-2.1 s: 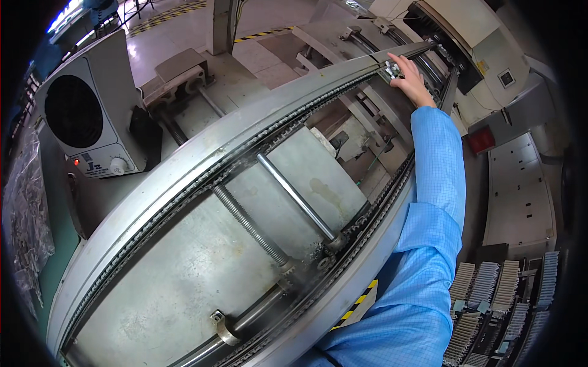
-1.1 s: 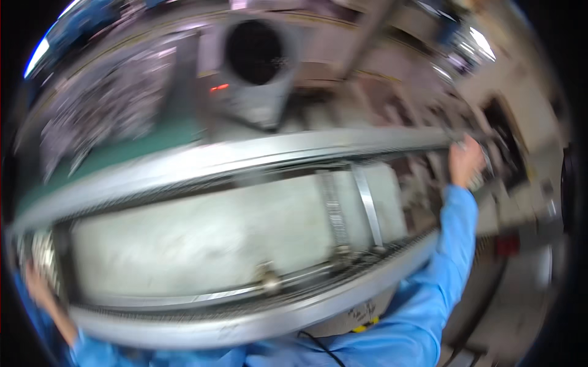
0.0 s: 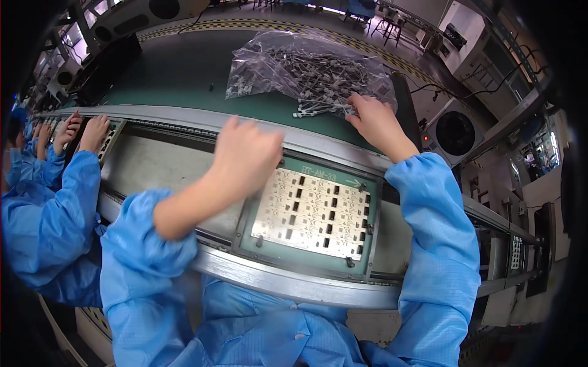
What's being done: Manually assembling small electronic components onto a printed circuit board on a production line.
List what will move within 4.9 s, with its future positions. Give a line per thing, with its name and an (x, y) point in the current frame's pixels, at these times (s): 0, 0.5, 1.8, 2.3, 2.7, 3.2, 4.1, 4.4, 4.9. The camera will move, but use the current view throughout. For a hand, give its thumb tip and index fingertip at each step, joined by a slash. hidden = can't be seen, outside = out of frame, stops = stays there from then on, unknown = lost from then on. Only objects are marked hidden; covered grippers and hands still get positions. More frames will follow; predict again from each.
short white connector cable: hidden hidden (266, 128) (278, 147) stops
short white connector cable: hidden hidden (277, 137) (287, 135) (292, 102) (367, 161) (372, 161) (364, 165) (361, 163)
left hand: (275, 148)/(270, 146) (280, 96)/(280, 95) (267, 150)/(265, 144) (265, 149)/(267, 145) (272, 174)/(276, 171) (271, 172)/(269, 168) (255, 184)/(267, 177) (258, 183)/(264, 177) (262, 186)/(262, 183)
right hand: (350, 114)/(350, 102) (401, 59)/(400, 55) (316, 190)/(315, 188) (288, 145)/(291, 145) (298, 119)/(290, 111) (363, 182)/(362, 170) (371, 189)/(371, 182) (368, 194)/(368, 186) (366, 191)/(365, 184)

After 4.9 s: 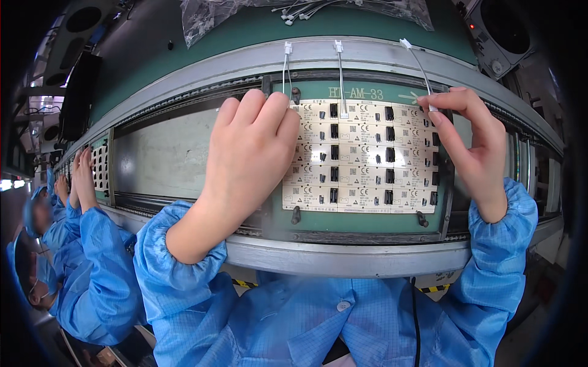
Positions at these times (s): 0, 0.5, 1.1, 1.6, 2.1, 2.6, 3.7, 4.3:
short white connector cable: (286, 73) (290, 76) (288, 74) (258, 70) (287, 81) stops
short white connector cable: (423, 72) (435, 78) (428, 75) (418, 47) (414, 69) (403, 78) stops
left hand: (283, 133)/(282, 130) (281, 127)/(287, 117) (282, 121)/(286, 114) (262, 146)/(273, 120) (279, 17)/(287, 11) (289, 20)/(293, 13) outside (238, 74)/(232, 52)
right hand: (437, 116)/(434, 105) (442, 118)/(440, 107) (440, 115)/(439, 109) (437, 102)/(435, 91) (429, 111)/(428, 104) (413, 120)/(415, 115) (410, 116)/(409, 112) (420, 95)/(405, 83)

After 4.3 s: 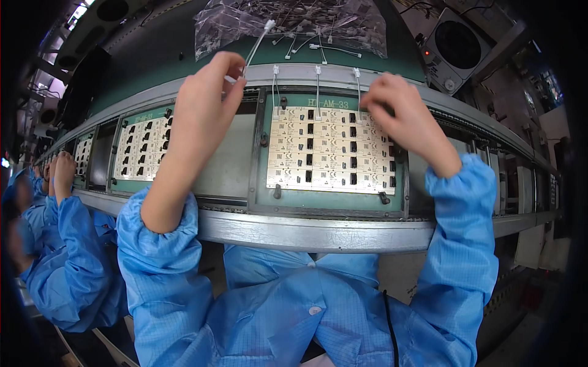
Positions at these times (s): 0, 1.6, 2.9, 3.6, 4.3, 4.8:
short white connector cable: (255, 48) (269, 103) (282, 103) stops
short white connector cable: hidden (400, 46) (379, 69) (380, 55) (334, 82) (326, 102)
left hand: (243, 80)/(242, 64) (269, 140)/(272, 133) (265, 135)/(266, 133) (266, 144)/(272, 133) (268, 52)/(273, 48) (283, 50)/(286, 48)
right hand: (374, 106)/(364, 98) (405, 57)/(406, 49) (388, 76)/(393, 73) (392, 71)/(391, 57) (350, 107)/(346, 96) (330, 131)/(332, 129)

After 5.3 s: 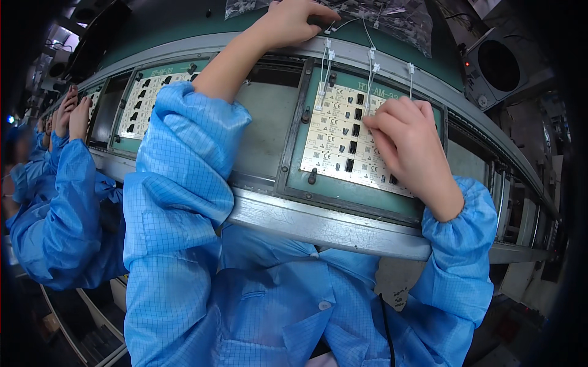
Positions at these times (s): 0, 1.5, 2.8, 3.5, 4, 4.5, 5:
short white connector cable: (344, 24) (331, 95) (326, 92) stops
short white connector cable: hidden (445, 47) (433, 98) (413, 117) (411, 103) (414, 108) (414, 108)
short white connector cable: hidden hidden (354, 28) (332, 14) (335, 33) (350, 71) (335, 108)
left hand: (322, 27)/(334, 21) (302, 122)/(305, 118) (319, 43)/(324, 36) outside (325, 48)/(325, 38) (299, 69)/(313, 65) (307, 144)/(317, 134)
right hand: (378, 129)/(374, 123) (450, 54)/(446, 47) (445, 120)/(444, 118) (415, 152)/(417, 149) (413, 136)/(415, 134) (418, 148)/(415, 141) (310, 15)/(304, 8)

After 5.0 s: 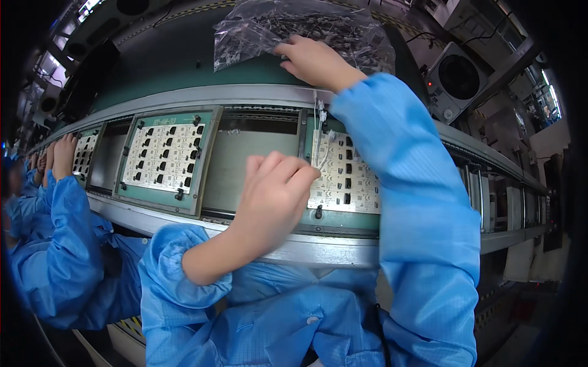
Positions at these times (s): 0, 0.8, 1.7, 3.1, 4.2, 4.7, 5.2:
short white connector cable: (327, 152) (306, 149) (318, 156) stops
short white connector cable: hidden (384, 86) (414, 133) (392, 149) hidden (392, 151) (392, 151)
short white connector cable: hidden hidden hidden hidden hidden (422, 72) (436, 105)
left hand: (307, 184)/(315, 176) (296, 180)/(299, 175) (301, 180)/(311, 165) (356, 146)/(358, 142) (353, 172)/(354, 169) (347, 168)/(350, 165) (351, 181)/(349, 177)
right hand: (293, 61)/(287, 53) (426, 87)/(416, 78) (425, 151)/(420, 147) (395, 178)/(397, 177) (351, 60)/(352, 49) (426, 79)/(412, 62) (436, 106)/(430, 86)

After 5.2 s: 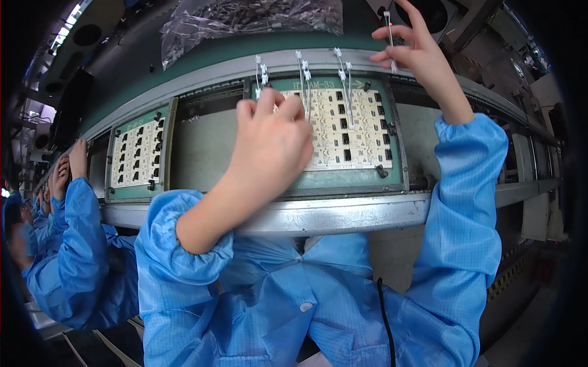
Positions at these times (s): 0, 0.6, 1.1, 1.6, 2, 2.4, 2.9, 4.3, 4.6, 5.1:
short white connector cable: (390, 39) (391, 74) (396, 51) (350, 101) (351, 109) (356, 109) (355, 111) stops
short white connector cable: hidden hidden hidden hidden (236, 79) (249, 107) hidden (264, 126) (264, 124) (271, 133)
short white connector cable: hidden hidden hidden hidden hidden hidden hidden hidden (279, 26) (394, 77)
left hand: (305, 140)/(302, 136) (299, 29)/(301, 19) (307, 26)/(307, 23) (266, 22)/(264, 18) (238, 87)/(237, 76) (230, 123)/(228, 112) (234, 138)/(240, 127) (267, 165)/(267, 163) (267, 166)/(270, 163) (251, 63)/(260, 55)
right hand: (390, 40)/(378, 21) (402, 44)/(392, 41) (401, 83)/(407, 78) (370, 129)/(365, 121) (372, 135)/(369, 132) (371, 141)/(370, 136) (377, 149)/(370, 142) outside outside/(314, 1) (403, 93)/(397, 89)

